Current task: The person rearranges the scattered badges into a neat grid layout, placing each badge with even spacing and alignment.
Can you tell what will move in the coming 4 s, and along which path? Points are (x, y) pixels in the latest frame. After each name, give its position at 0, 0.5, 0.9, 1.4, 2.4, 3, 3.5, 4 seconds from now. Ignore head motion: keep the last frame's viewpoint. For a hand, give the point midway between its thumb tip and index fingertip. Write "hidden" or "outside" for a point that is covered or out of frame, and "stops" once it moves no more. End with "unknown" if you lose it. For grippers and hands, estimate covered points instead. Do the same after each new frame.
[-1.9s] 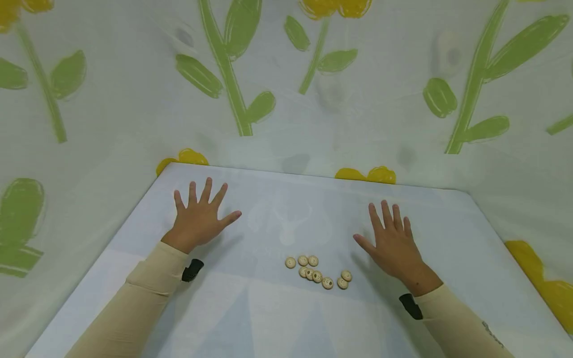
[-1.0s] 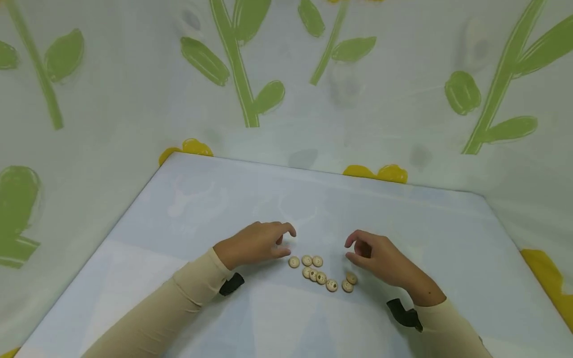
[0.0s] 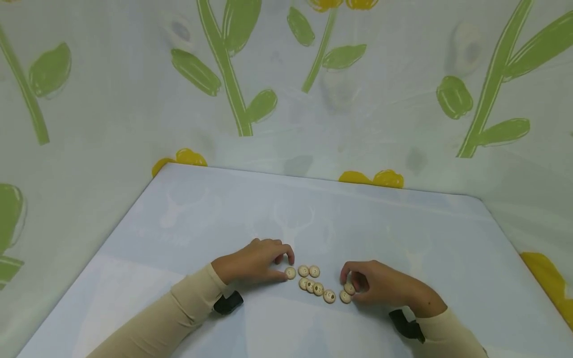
round wooden badge: (349, 288) (349, 288) (349, 286) (349, 284) (362, 262) (363, 259) stops
right hand: (347, 293) (347, 291) (347, 290) (346, 287) (360, 264) stops

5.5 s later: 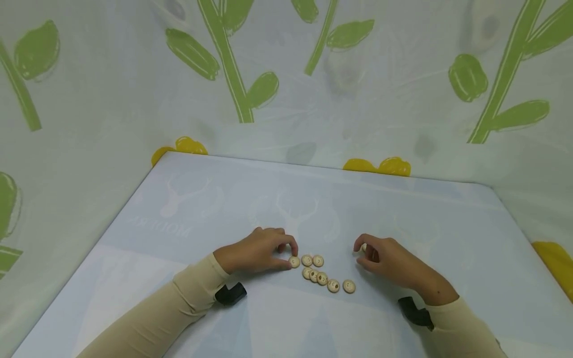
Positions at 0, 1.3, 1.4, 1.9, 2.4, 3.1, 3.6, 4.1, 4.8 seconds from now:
round wooden badge: (349, 286) (349, 286) (349, 287) (348, 286) (349, 286) (350, 285) (349, 282) (348, 274) (348, 273)
right hand: (356, 258) (348, 289) (348, 290) (348, 289) (346, 290) (346, 289) (347, 286) (346, 277) (345, 275)

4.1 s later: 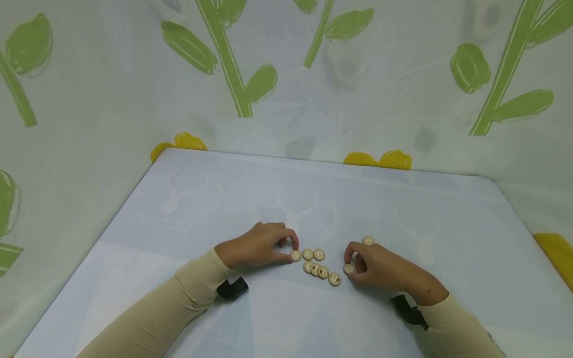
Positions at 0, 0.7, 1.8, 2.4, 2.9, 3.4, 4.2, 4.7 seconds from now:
round wooden badge: (349, 268) (348, 267) (353, 249) (353, 246) (352, 242) stops
right hand: (347, 271) (346, 270) (351, 253) (352, 249) (350, 246) (349, 243) (344, 249) (333, 270)

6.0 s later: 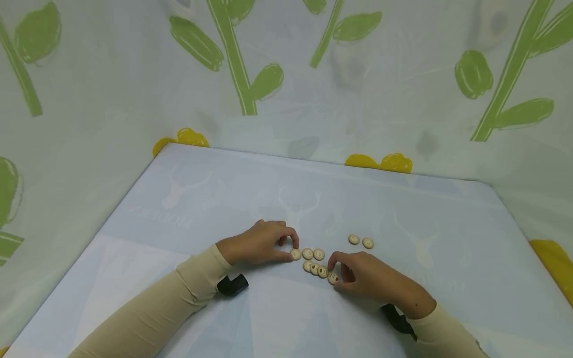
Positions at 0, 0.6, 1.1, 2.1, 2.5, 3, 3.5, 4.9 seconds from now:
round wooden badge with dark mark: (333, 278) (335, 278) (338, 277) (352, 266) (359, 258) (365, 254) (373, 247) (384, 244)
right hand: (329, 281) (333, 283) (335, 282) (351, 269) (357, 262) (364, 256) (371, 251) (383, 248)

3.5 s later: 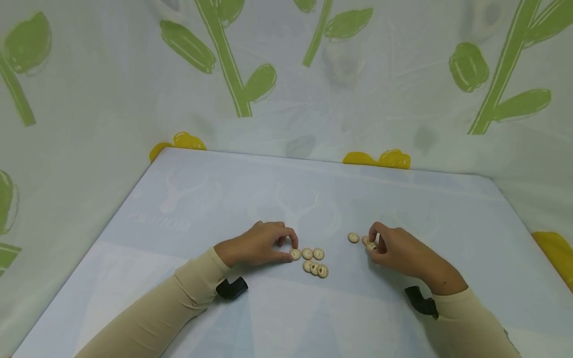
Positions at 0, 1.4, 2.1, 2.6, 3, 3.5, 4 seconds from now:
round wooden badge with dark mark: (372, 246) (383, 242) (383, 242) (383, 242) (383, 242) hidden hidden
right hand: (370, 249) (382, 246) (381, 246) (381, 245) (380, 243) (375, 239) (364, 242)

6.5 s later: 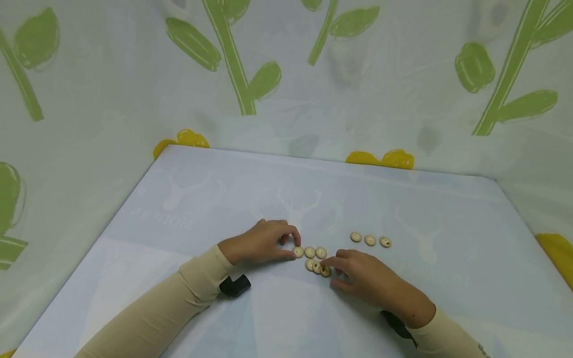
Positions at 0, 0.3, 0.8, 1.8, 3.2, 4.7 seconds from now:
round wooden badge with dark mark: (326, 271) (327, 273) (329, 275) (337, 270) (353, 253) (355, 251)
right hand: (325, 278) (325, 281) (328, 280) (335, 275) (350, 257) (353, 254)

